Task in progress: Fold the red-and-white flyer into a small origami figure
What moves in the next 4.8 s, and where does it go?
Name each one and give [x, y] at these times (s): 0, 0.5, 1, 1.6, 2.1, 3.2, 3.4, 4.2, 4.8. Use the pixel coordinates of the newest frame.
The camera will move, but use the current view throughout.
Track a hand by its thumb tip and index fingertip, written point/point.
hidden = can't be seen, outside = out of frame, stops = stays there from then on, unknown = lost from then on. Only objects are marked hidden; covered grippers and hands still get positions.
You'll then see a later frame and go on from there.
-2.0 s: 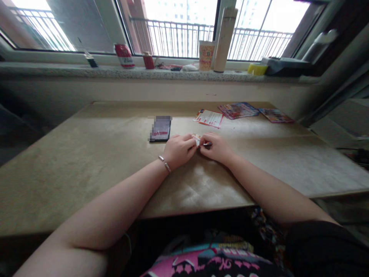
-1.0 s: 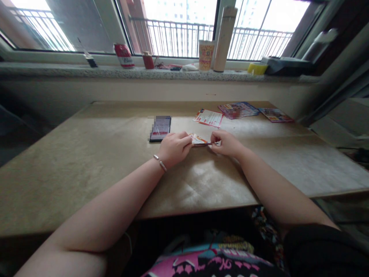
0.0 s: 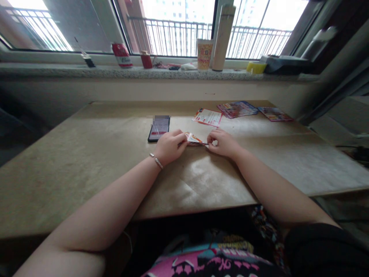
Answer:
left hand: [187, 142]/[185, 145] [185, 141]/[182, 143] [194, 145]/[192, 146] [196, 147]/[193, 149] [198, 149]/[190, 148] [191, 146]/[194, 144] [193, 150]/[196, 149] [190, 147]/[188, 146] [193, 152]/[196, 148]
right hand: [211, 145]/[210, 145] [218, 144]/[218, 144] [202, 147]/[203, 147] [203, 147]/[203, 149] [206, 146]/[205, 147] [204, 149]/[200, 150] [206, 144]/[200, 144] [207, 148]/[207, 142] [207, 146]/[207, 147]

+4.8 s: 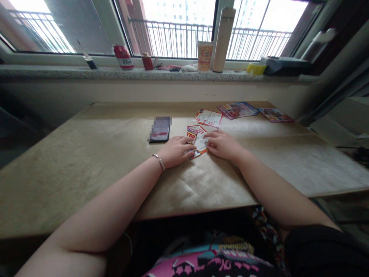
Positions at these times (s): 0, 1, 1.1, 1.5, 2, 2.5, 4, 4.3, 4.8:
red-and-white flyer: [198, 140] [200, 141] [200, 141] [205, 142] stops
right hand: [208, 147]/[208, 148] [211, 151]/[208, 153] [211, 151]/[207, 152] [212, 144]/[207, 145] [210, 145]/[212, 146] [213, 143]/[215, 144] [206, 144]/[207, 145] stops

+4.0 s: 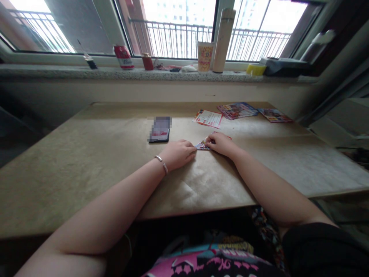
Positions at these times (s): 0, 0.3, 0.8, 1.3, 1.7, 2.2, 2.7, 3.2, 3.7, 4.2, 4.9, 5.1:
red-and-white flyer: [206, 143] [206, 143] [206, 143] [206, 143] [205, 143] [205, 143] [205, 143] [205, 143] [200, 138] stops
left hand: [195, 155]/[195, 153] [195, 156]/[195, 153] [196, 156]/[199, 150] [195, 156]/[197, 151] [196, 155]/[197, 150] [196, 153]/[196, 151] [193, 152]/[195, 151] [190, 150]/[192, 149] [195, 157]/[196, 154] [195, 159]/[198, 153] [199, 151]/[200, 145] [198, 151]/[198, 143]
right hand: [206, 144]/[207, 145] [206, 145]/[207, 146] [208, 143]/[209, 144] [204, 145]/[207, 146] [203, 144]/[206, 145] [204, 144]/[206, 145] [204, 145]/[206, 146] [204, 145]/[206, 146] [201, 148]/[199, 148] [204, 145]/[201, 145] stops

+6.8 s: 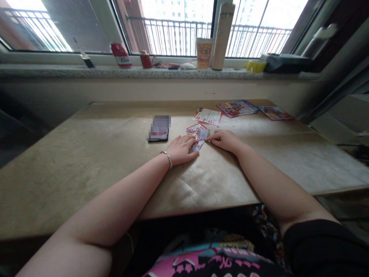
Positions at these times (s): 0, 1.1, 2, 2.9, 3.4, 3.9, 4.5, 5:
left hand: [198, 153]/[198, 142] [198, 153]/[200, 141] [197, 157]/[198, 140] [194, 144]/[192, 145] [188, 142]/[186, 143] [191, 144]/[191, 145] [193, 146]/[192, 146] [194, 145]/[187, 146]
right hand: [211, 141]/[205, 140] [213, 134]/[209, 134] [207, 140]/[204, 138] [201, 143]/[200, 144] [216, 137]/[215, 138] [201, 144]/[200, 145] [202, 143]/[201, 144] [209, 141]/[207, 142]

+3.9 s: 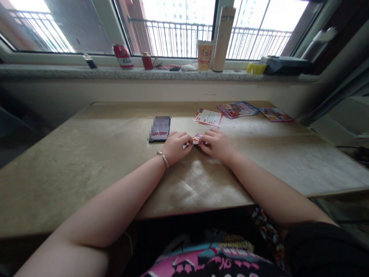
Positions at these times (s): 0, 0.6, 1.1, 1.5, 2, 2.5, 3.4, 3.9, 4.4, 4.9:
red-and-white flyer: [197, 140] [197, 142] [201, 140] [203, 139] [206, 138] [194, 148] [198, 147] stops
left hand: [191, 145]/[191, 146] [193, 146]/[192, 146] [195, 146]/[188, 146] [195, 147]/[185, 146] [194, 147]/[182, 147] [190, 143]/[193, 142] [196, 157]/[194, 139] stops
right hand: [201, 144]/[200, 145] [202, 143]/[202, 145] [209, 141]/[207, 143] [211, 141]/[210, 142] [214, 140]/[213, 141] [201, 150]/[200, 150] [206, 147]/[205, 143] [210, 134]/[205, 136] [208, 148]/[205, 141] [207, 151]/[202, 141]

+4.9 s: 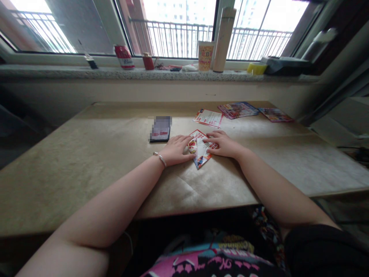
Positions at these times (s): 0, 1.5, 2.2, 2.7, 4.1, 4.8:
red-and-white flyer: [200, 148] [198, 142] [197, 143] [196, 142] stops
left hand: [196, 155]/[193, 138] [197, 157]/[200, 146] [196, 162]/[195, 149] [196, 168]/[198, 146] [192, 149]/[191, 150] [188, 144]/[185, 148]
right hand: [207, 151]/[203, 141] [201, 154]/[202, 137] [213, 148]/[205, 145] [210, 146]/[208, 147] [210, 148]/[207, 151] [207, 148]/[204, 148]

